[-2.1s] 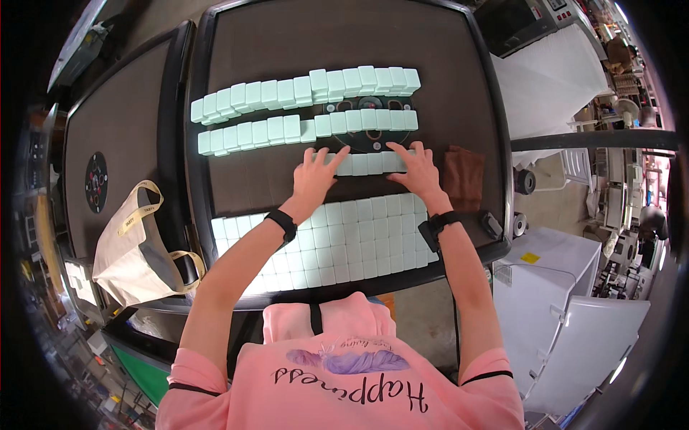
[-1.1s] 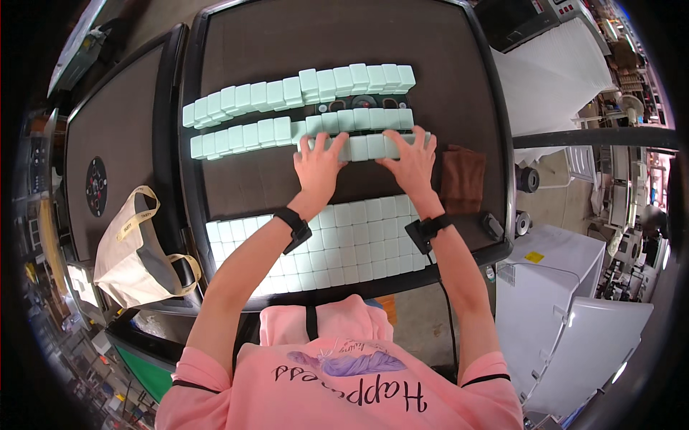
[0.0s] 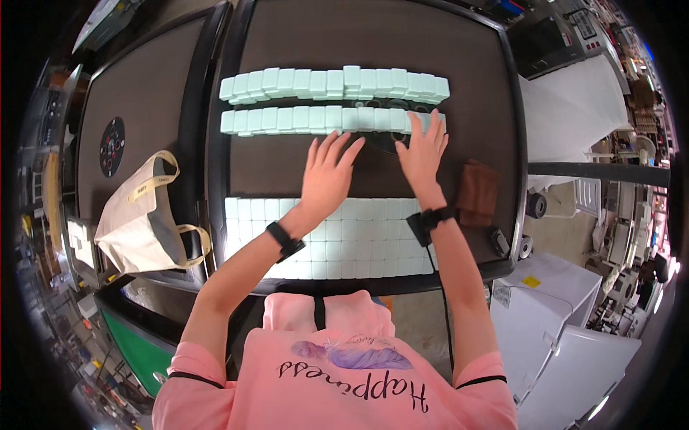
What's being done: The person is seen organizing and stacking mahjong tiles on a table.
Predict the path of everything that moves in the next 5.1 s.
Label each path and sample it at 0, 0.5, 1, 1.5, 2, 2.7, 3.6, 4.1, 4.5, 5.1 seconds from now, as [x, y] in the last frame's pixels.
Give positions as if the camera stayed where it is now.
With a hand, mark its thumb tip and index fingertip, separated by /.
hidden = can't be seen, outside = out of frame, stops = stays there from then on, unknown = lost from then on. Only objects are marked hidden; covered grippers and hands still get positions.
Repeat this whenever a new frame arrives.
row of mint green mahjong tiles: [278, 210] [281, 207] [281, 189] [285, 182] [286, 183] [282, 154] [277, 112] stops
row of mint green mahjong tiles: [388, 209] [388, 209] [388, 209] [388, 209] [388, 209] [388, 209] [388, 209] [391, 204] [397, 185] [392, 185]
left hand: [346, 167]/[359, 139] [278, 229]/[270, 200] [283, 210]/[272, 179] [253, 192]/[261, 158] [258, 195]/[266, 168] [252, 168]/[259, 140] [292, 170]/[305, 144] [373, 245]/[377, 214] [366, 195]/[381, 168] [367, 194]/[382, 171]
right hand: [401, 142]/[412, 113] [299, 240]/[293, 214] [299, 219]/[300, 189] [328, 197]/[320, 164] [310, 195]/[313, 167] [304, 167]/[309, 142] [363, 152]/[371, 123] [406, 224]/[423, 202] [425, 200]/[435, 169] [400, 201]/[411, 175]

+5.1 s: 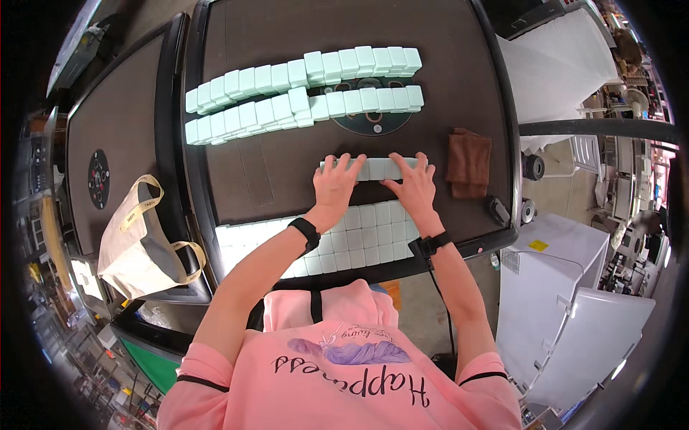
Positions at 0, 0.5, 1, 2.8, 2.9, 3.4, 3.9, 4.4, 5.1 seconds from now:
row of mint green mahjong tiles: [376, 169] [379, 98] [367, 98] stops
row of mint green mahjong tiles: [266, 230] [266, 230] [266, 230] [260, 152] stops
row of mint green mahjong tiles: [375, 215] [375, 215] [375, 215] [375, 215] [375, 215] [378, 212] [380, 149] [372, 137] [372, 137]
row of mint green mahjong tiles: hidden hidden hidden [278, 254] [278, 254] [278, 254] [278, 254] [278, 254] [272, 240]
left hand: [351, 181]/[362, 156] [355, 114]/[365, 85] [341, 123]/[356, 91] [261, 173]/[251, 146] [280, 186]/[271, 156] [371, 243]/[370, 211] [369, 180]/[371, 145] [334, 215]/[335, 181] [279, 255]/[267, 226]
right hand: [387, 183]/[394, 156] [395, 114]/[402, 86] [390, 114]/[394, 75] [278, 181]/[275, 151] [290, 182]/[288, 152] [398, 227]/[410, 201] [390, 167]/[408, 141] [346, 194]/[353, 163] [303, 265]/[293, 234]

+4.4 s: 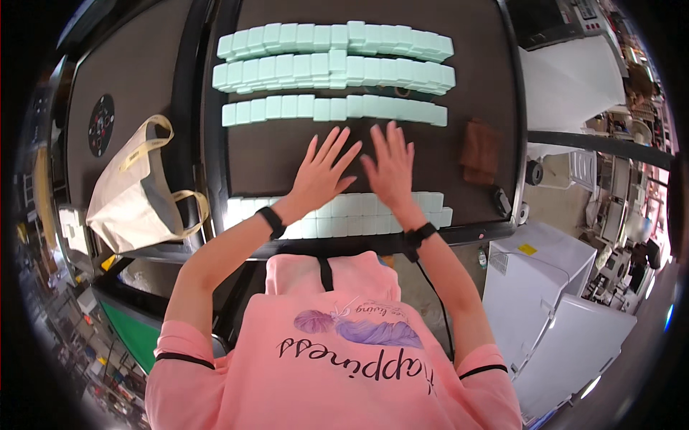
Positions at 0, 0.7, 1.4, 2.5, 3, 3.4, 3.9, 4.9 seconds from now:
row of mint green mahjong tiles: [258, 207] [286, 195] [284, 159] [275, 113] [275, 102] [285, 100] [280, 100] [275, 103]
single mint green mahjong tile: hidden hidden hidden hidden [212, 112] [193, 115] [193, 115] [198, 116]
left hand: [351, 179]/[359, 144] [286, 217]/[279, 184] [245, 175]/[248, 143] [256, 139]/[259, 108] [263, 116]/[263, 84] [284, 106]/[293, 86] [286, 103]/[282, 89] [200, 125]/[201, 100]
right hand: [365, 160]/[377, 130] [310, 228]/[305, 194] [335, 176]/[329, 140] [305, 138]/[309, 108] [307, 119]/[310, 90] [314, 122]/[316, 89] [300, 117]/[297, 89] [285, 119]/[274, 93]

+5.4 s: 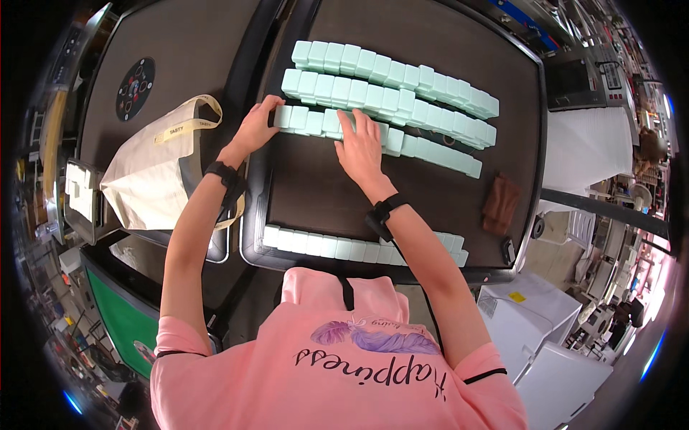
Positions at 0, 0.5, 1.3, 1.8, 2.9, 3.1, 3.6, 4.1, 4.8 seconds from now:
row of mint green mahjong tiles: [446, 242] [446, 242] [446, 242] [446, 242] [442, 232] [450, 225] [447, 220] [444, 212] [454, 157]
left hand: [277, 128]/[280, 105] [300, 140]/[312, 106] [303, 134]/[303, 101] [297, 137]/[303, 103] [398, 248]/[416, 223] [402, 233]/[421, 208] [398, 216]/[427, 195] [404, 210]/[424, 193] [418, 157]/[436, 138]
right hand: [339, 141]/[340, 112] [342, 139]/[346, 111] [380, 150]/[394, 123] [381, 151]/[385, 125] [431, 235]/[453, 219] [436, 226]/[458, 210] [434, 235]/[445, 208] [427, 224]/[442, 205] [444, 169]/[459, 150]

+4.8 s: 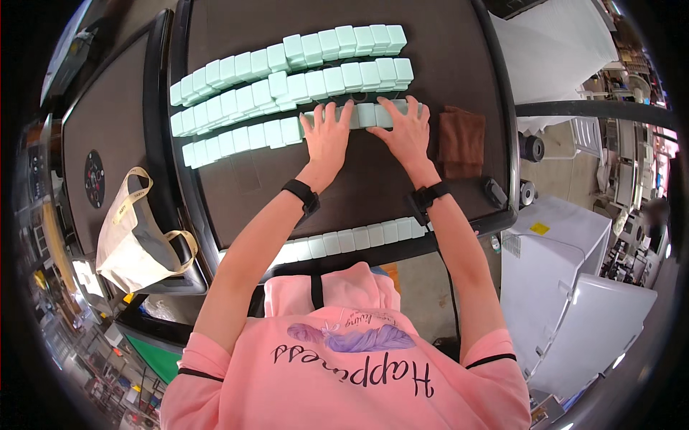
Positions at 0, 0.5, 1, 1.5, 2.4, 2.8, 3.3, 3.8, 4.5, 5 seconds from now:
row of mint green mahjong tiles: [298, 250] [298, 250] [298, 250] [258, 264] [259, 193] [264, 187] [240, 142] stops
short row of mint green mahjong tiles: [390, 231] [390, 231] [390, 231] [390, 231] [390, 231] [390, 231] [390, 231] [390, 231] [399, 228] [396, 203]
left hand: [340, 128]/[347, 101] [330, 166]/[340, 138] [266, 265]/[259, 242] [270, 260]/[262, 235] [241, 203]/[239, 173] [249, 198]/[248, 171] [220, 161]/[217, 130] [234, 165]/[232, 139] [373, 246]/[382, 220] [368, 215]/[377, 187]
right hand: [373, 129]/[381, 102] [387, 139]/[393, 107] [316, 257]/[296, 236] [302, 261]/[282, 244] [325, 200]/[320, 163] [303, 195]/[303, 168] [279, 148]/[281, 118] [311, 151]/[315, 111] [431, 237]/[435, 206] [417, 201]/[413, 175]

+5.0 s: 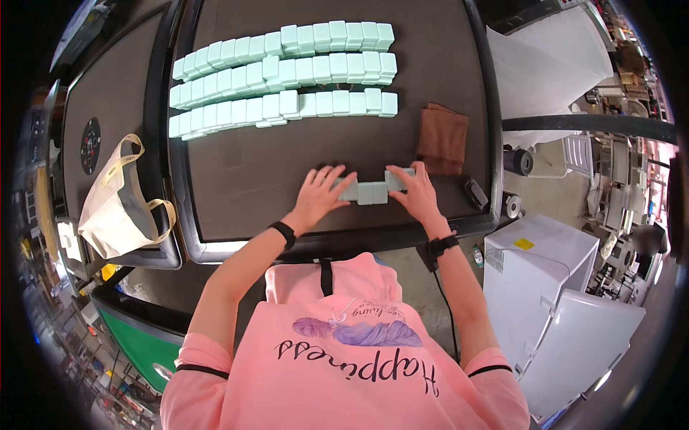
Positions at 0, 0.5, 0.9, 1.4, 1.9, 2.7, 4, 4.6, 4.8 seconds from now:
short row of mint green mahjong tiles: [371, 190] [366, 187] [362, 188] [361, 185] [359, 188] [365, 150] [342, 97] [344, 98] [348, 97]
left hand: [344, 203]/[355, 174] [339, 195]/[343, 163] [335, 196]/[339, 169] [346, 199]/[350, 172] [347, 201]/[350, 172] [348, 169]/[354, 141] [326, 118]/[328, 83] [317, 114]/[327, 84] [323, 116]/[331, 92]
right hand: [394, 194]/[392, 167] [380, 206]/[383, 172] [372, 205]/[379, 175] [370, 201]/[378, 168] [377, 203]/[376, 176] [379, 173]/[382, 144] [351, 115]/[350, 82] [375, 114]/[383, 87] [375, 112]/[385, 87]

